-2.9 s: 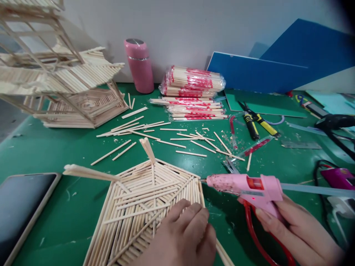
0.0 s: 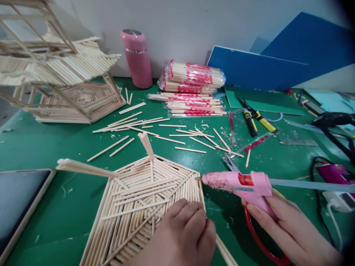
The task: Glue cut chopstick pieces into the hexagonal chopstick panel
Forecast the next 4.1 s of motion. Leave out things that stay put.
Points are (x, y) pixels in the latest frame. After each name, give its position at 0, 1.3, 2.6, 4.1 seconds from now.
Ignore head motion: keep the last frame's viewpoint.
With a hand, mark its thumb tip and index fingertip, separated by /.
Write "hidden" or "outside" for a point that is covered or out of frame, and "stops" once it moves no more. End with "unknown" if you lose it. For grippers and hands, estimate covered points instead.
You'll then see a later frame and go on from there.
bundle of cut chopstick pieces: (224, 250) (224, 251) (224, 250) (177, 161)
left hand: (207, 224)/(212, 227) (209, 223)/(213, 226) (207, 226)/(213, 227) (195, 178)/(195, 190)
right hand: (250, 209)/(237, 190) (250, 208)/(246, 207) (252, 208)/(253, 217) (252, 208)/(256, 220)

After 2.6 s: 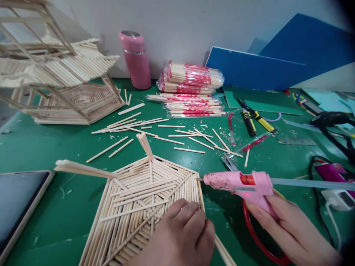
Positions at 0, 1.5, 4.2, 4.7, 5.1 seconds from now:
bundle of cut chopstick pieces: (222, 250) (176, 161) (178, 171) stops
left hand: (206, 226)/(212, 227) (194, 179)/(194, 190) (193, 180)/(191, 189) stops

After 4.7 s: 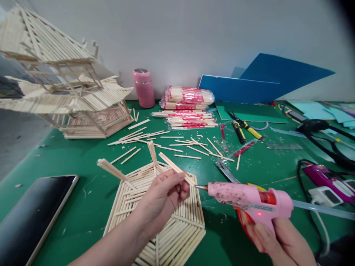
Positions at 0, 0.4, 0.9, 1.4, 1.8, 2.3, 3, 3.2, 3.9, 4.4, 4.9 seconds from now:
pink hot glue gun: hidden hidden (267, 167) (257, 164) stops
bundle of cut chopstick pieces: (176, 168) (177, 168) (173, 160) (192, 159) (201, 158) (205, 164) (200, 168) (200, 168) (198, 168) stops
left hand: (187, 175)/(184, 181) (187, 176)/(185, 181) (191, 176)/(190, 183) (196, 172)/(197, 178) (199, 171)/(198, 180) (189, 193)/(191, 196) (189, 203)/(189, 209) (188, 204)/(189, 209) (188, 203)/(189, 207) (188, 201)/(187, 208) (193, 178)/(199, 178)

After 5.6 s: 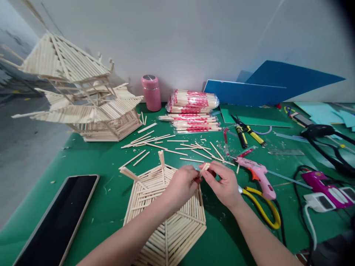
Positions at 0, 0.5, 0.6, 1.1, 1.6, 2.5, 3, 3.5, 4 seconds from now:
left hand: (197, 179)/(201, 186) (198, 179)/(202, 185) (198, 178)/(203, 185) (200, 177)/(204, 183) (199, 178)/(205, 182) (199, 178)/(204, 181) (198, 178)/(203, 183) (198, 179)/(203, 181) (186, 186)/(191, 186)
right hand: (203, 172)/(199, 170) (204, 173)/(199, 171) (204, 172)/(199, 170) (204, 172)/(199, 169) (203, 172)/(199, 169) (203, 171)/(198, 168) (202, 170)/(198, 171) (202, 172)/(198, 167) (210, 182)/(204, 176)

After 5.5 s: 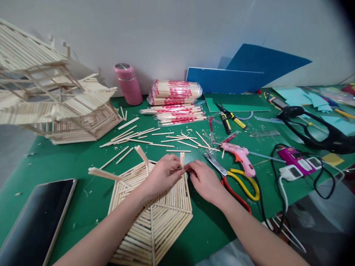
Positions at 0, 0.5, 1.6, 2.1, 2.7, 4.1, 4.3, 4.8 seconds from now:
right hand: (192, 172)/(185, 172) (190, 171)/(184, 172) (185, 185)/(183, 169) (184, 185)/(185, 167) (184, 187)/(183, 167) (189, 172)/(185, 167) stops

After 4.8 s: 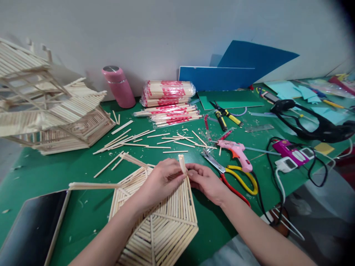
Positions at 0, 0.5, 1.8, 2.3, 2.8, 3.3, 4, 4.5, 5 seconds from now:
left hand: (187, 174)/(191, 178) (187, 175)/(191, 180) (187, 176)/(189, 183) (187, 175)/(187, 184) (188, 176)/(188, 184) stops
right hand: (186, 173)/(185, 169) (186, 173)/(184, 169) (186, 174)/(184, 169) (185, 173)/(183, 170) (185, 180)/(183, 170) (184, 188)/(182, 169) (188, 177)/(185, 172) (188, 180)/(185, 171) (186, 178)/(184, 170)

